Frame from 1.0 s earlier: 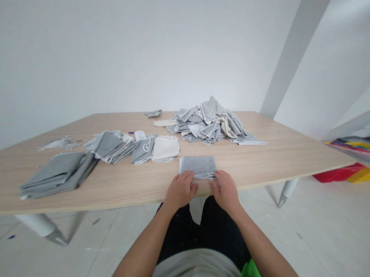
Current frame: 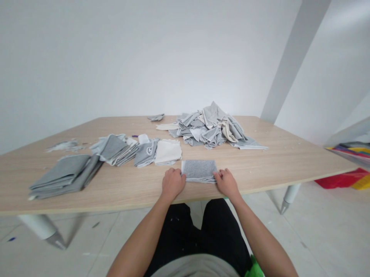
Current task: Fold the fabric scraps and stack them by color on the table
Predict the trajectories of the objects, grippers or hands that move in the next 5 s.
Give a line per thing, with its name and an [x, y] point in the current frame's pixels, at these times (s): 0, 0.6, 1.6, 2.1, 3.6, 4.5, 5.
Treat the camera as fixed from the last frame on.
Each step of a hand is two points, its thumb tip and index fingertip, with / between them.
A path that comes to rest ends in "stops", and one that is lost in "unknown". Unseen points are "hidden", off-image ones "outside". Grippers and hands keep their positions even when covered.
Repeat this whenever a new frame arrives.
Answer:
gray rectangular fabric piece: [199, 170] [202, 171] [202, 171] [200, 167] [199, 182] [213, 171] [214, 174]
left hand: [184, 174]/[181, 175] [199, 177]/[196, 171] [189, 170]/[190, 170] [185, 156]/[186, 156] [180, 206]/[187, 202] [241, 210]/[241, 193] [193, 173]/[194, 170]
right hand: [215, 174]/[217, 180] [216, 172]/[215, 179] [213, 160]/[211, 166] [221, 149]/[218, 154] [222, 197]/[223, 204] [235, 162]/[234, 168] [234, 173]/[237, 171]

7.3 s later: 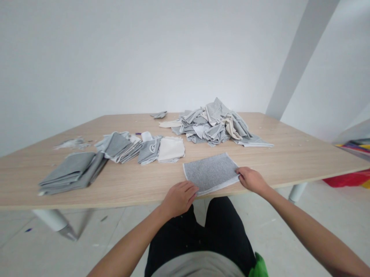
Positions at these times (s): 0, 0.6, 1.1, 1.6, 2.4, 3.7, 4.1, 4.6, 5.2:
gray rectangular fabric piece: [211, 173] [213, 175] [212, 176] [212, 172] [214, 176] [202, 193] [203, 197] [202, 204] [202, 210]
left hand: [195, 196]/[198, 192] [197, 200]/[200, 196] [197, 200]/[202, 194] [221, 198]/[222, 196] [195, 167]/[195, 173] [188, 204]/[184, 216] [187, 205]/[187, 204] [189, 208]/[193, 204] [194, 216]/[198, 214]
right hand: [241, 176]/[236, 173] [243, 183]/[243, 184] [230, 182]/[227, 173] [198, 159]/[202, 158] [237, 188]/[241, 206] [219, 205]/[213, 206] [219, 205]/[214, 205] [218, 207]/[213, 208] [215, 215]/[210, 214]

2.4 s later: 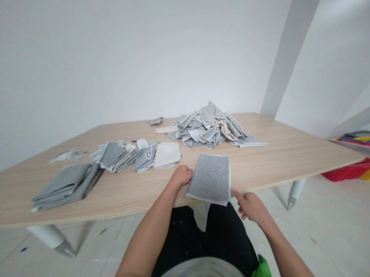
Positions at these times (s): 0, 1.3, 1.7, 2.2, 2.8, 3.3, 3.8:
gray rectangular fabric piece: [210, 178] [199, 197] [200, 201] [199, 208] [199, 214] [198, 228] [199, 234]
left hand: [190, 171]/[191, 177] [185, 209]/[182, 222] [184, 211]/[184, 209] [186, 213]/[190, 209] [190, 221]/[195, 219] [182, 233]/[186, 236] [169, 239]/[170, 246]
right hand: [233, 189]/[238, 207] [215, 208]/[210, 210] [216, 208]/[212, 208] [214, 210]/[210, 211] [212, 218]/[208, 217] [217, 233]/[213, 237] [232, 226]/[229, 233]

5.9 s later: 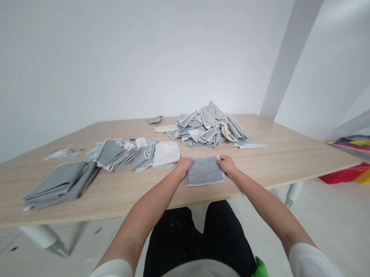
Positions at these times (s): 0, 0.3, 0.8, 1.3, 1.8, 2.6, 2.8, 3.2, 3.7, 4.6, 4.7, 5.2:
gray rectangular fabric piece: [205, 171] [205, 170] [208, 169] [207, 168] [207, 167] [199, 162] [199, 157] stops
left hand: [197, 159]/[196, 159] [195, 162]/[196, 162] [192, 162]/[192, 159] [200, 186]/[202, 174] [198, 184]/[200, 172] [200, 184]/[198, 172] [199, 183]/[197, 173] [195, 183]/[194, 174] [193, 183]/[194, 175] [189, 186]/[190, 177] stops
right hand: [216, 162]/[214, 163] [217, 161]/[216, 163] [221, 159]/[224, 155] [208, 181]/[208, 172] [209, 178]/[209, 171] [201, 168]/[199, 161] [204, 161]/[199, 158] [198, 161]/[193, 158] [187, 167]/[189, 159] [207, 140]/[209, 140] [209, 136]/[214, 136] [209, 127]/[208, 134]

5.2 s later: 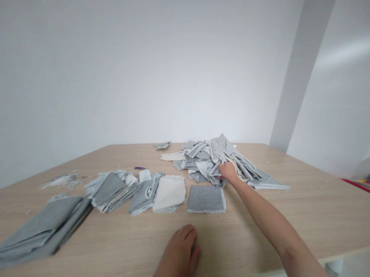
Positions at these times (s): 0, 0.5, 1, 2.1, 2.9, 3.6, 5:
gray tapered fabric scrap: [219, 168] [230, 137] outside outside outside outside outside
right hand: [221, 163]/[220, 171] [230, 122]/[228, 131] outside outside outside outside outside

